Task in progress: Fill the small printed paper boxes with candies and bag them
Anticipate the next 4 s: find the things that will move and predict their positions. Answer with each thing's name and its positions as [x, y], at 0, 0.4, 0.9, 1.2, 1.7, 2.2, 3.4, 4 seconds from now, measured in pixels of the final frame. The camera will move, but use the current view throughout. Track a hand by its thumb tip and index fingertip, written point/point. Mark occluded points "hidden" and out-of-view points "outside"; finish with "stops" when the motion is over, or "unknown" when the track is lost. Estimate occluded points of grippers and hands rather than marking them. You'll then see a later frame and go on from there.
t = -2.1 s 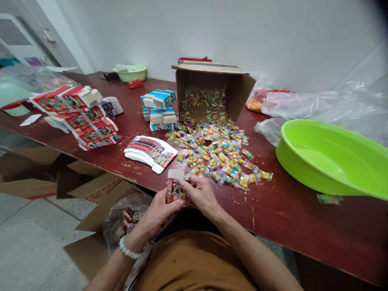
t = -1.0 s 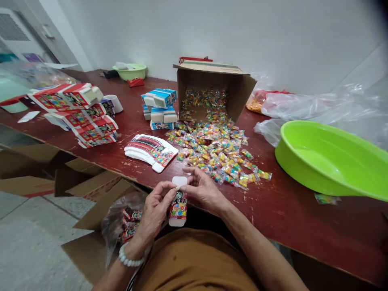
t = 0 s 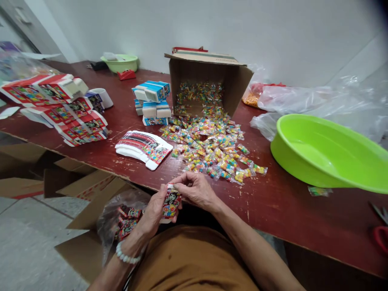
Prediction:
small red printed paper box: [171, 203] [173, 210] [163, 229] [152, 230] [181, 207] [175, 210] [172, 213] [169, 215]
clear packet of colorful candies: hidden hidden hidden [201, 162] [186, 193] hidden hidden hidden
left hand: [168, 184]/[183, 194] [173, 187]/[183, 188] [162, 225]/[161, 221] [159, 236]/[162, 230] [190, 210]/[191, 194] [176, 190]/[185, 198] [171, 186]/[182, 190] [169, 186]/[184, 183]
right hand: [173, 185]/[174, 187] [177, 192]/[172, 193] [191, 183]/[192, 166] [202, 166]/[197, 157] [186, 186]/[184, 182] [184, 191]/[184, 178] [178, 196]/[176, 195] [171, 198]/[173, 199]

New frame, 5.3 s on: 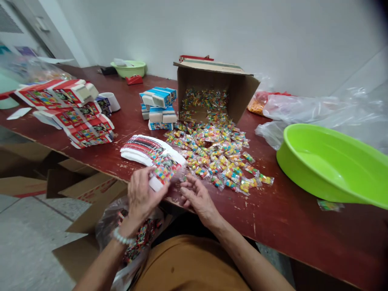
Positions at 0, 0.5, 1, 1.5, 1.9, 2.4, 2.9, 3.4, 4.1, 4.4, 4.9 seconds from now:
small red printed paper box: [165, 170] [175, 219] [171, 209] [181, 230] [188, 239] [185, 211] [184, 209] [181, 225] [182, 217] [182, 219] [181, 226]
left hand: [168, 184]/[157, 171] [176, 220]/[188, 218] [184, 209]/[186, 203] [196, 249]/[194, 243] [198, 261]/[195, 250] [198, 212]/[196, 213] [184, 206]/[173, 187] [183, 204]/[179, 200] [179, 193]/[192, 211] [179, 197]/[191, 214] [179, 200]/[189, 199]
right hand: [181, 189]/[183, 181] [180, 199]/[176, 192] [180, 202]/[180, 184] [189, 215]/[185, 215] [190, 232]/[187, 213] unknown

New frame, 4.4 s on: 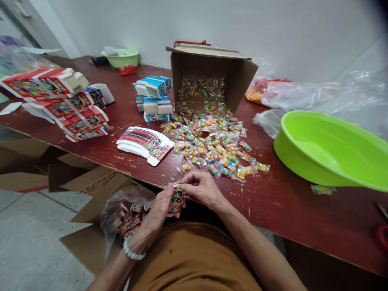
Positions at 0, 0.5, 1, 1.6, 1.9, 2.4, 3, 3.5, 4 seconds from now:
small red printed paper box: [176, 203] [176, 209] [158, 226] [160, 212] [166, 212] [169, 205] [171, 206] [172, 210] [170, 210]
clear packet of colorful candies: [184, 168] [184, 168] [177, 180] [167, 197] [169, 199] [166, 196] hidden hidden hidden
left hand: [174, 184]/[187, 200] [174, 188]/[185, 187] [160, 224]/[161, 218] [167, 221]/[172, 205] [179, 214]/[179, 197] [182, 210]/[181, 200] [180, 200]/[181, 193] [173, 189]/[182, 187] [166, 183]/[182, 179]
right hand: [178, 186]/[181, 187] [179, 194]/[174, 194] [185, 176]/[178, 169] [175, 190]/[168, 185] [176, 190]/[171, 188] [176, 192]/[171, 189] [181, 197]/[178, 200] [175, 194]/[174, 194] [171, 194]/[173, 196]

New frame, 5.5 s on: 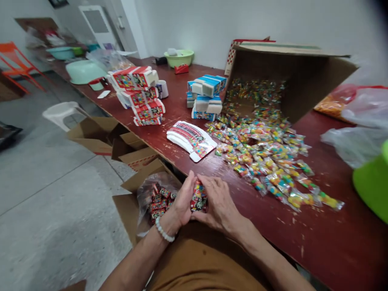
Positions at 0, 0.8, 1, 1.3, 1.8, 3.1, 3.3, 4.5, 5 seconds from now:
small red printed paper box: [198, 198] [189, 199] [175, 202] hidden hidden hidden hidden hidden hidden
small red printed paper box: [202, 147] [202, 147] [202, 147] [202, 147] [203, 153] [220, 201] [218, 196] [221, 200] [224, 196]
right hand: [194, 212]/[197, 178] [186, 213]/[184, 183] [182, 216]/[185, 177] [200, 189]/[197, 176] [216, 173]/[219, 163] [227, 200]/[222, 189] [224, 200]/[219, 187] [232, 210]/[224, 179] [231, 185]/[227, 189]

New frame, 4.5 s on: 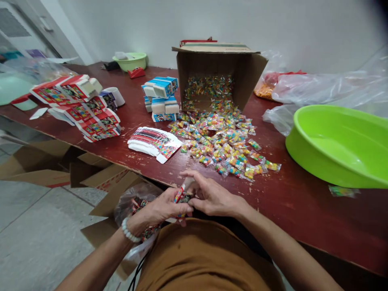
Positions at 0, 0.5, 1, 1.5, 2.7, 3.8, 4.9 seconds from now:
small red printed paper box: [182, 196] [186, 191] [183, 187] [185, 201] [182, 202] [177, 212] [181, 211]
left hand: [196, 211]/[196, 207] [189, 191]/[182, 179] [183, 190]/[173, 171] [184, 189]/[182, 184] [182, 179]/[193, 180] [184, 214]/[188, 203] [181, 188]/[192, 200]
right hand: [193, 202]/[181, 176] [189, 180]/[188, 184] [189, 181]/[191, 170] [187, 180]/[190, 176] [185, 186]/[187, 193] [197, 176]/[196, 169] [189, 196]/[190, 198]

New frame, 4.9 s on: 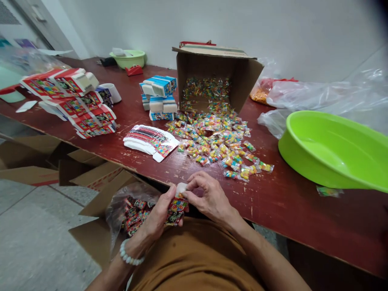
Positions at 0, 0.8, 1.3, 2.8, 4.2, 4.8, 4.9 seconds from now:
small red printed paper box: [177, 209] [171, 213] [173, 209] [147, 211] hidden hidden hidden
small red printed paper box: [164, 146] [164, 146] [164, 146] [164, 146] [173, 192] [176, 192] [178, 191]
left hand: [178, 186]/[187, 198] [172, 181]/[188, 185] [170, 182]/[187, 182] [150, 194]/[155, 190] [174, 197]/[188, 198] [189, 202]/[192, 192] [189, 205]/[192, 194]
right hand: [185, 193]/[186, 195] [178, 199]/[172, 199] [172, 192]/[175, 194] [181, 191]/[176, 180] [181, 179]/[176, 175] [177, 185]/[180, 167] [178, 187]/[182, 167]

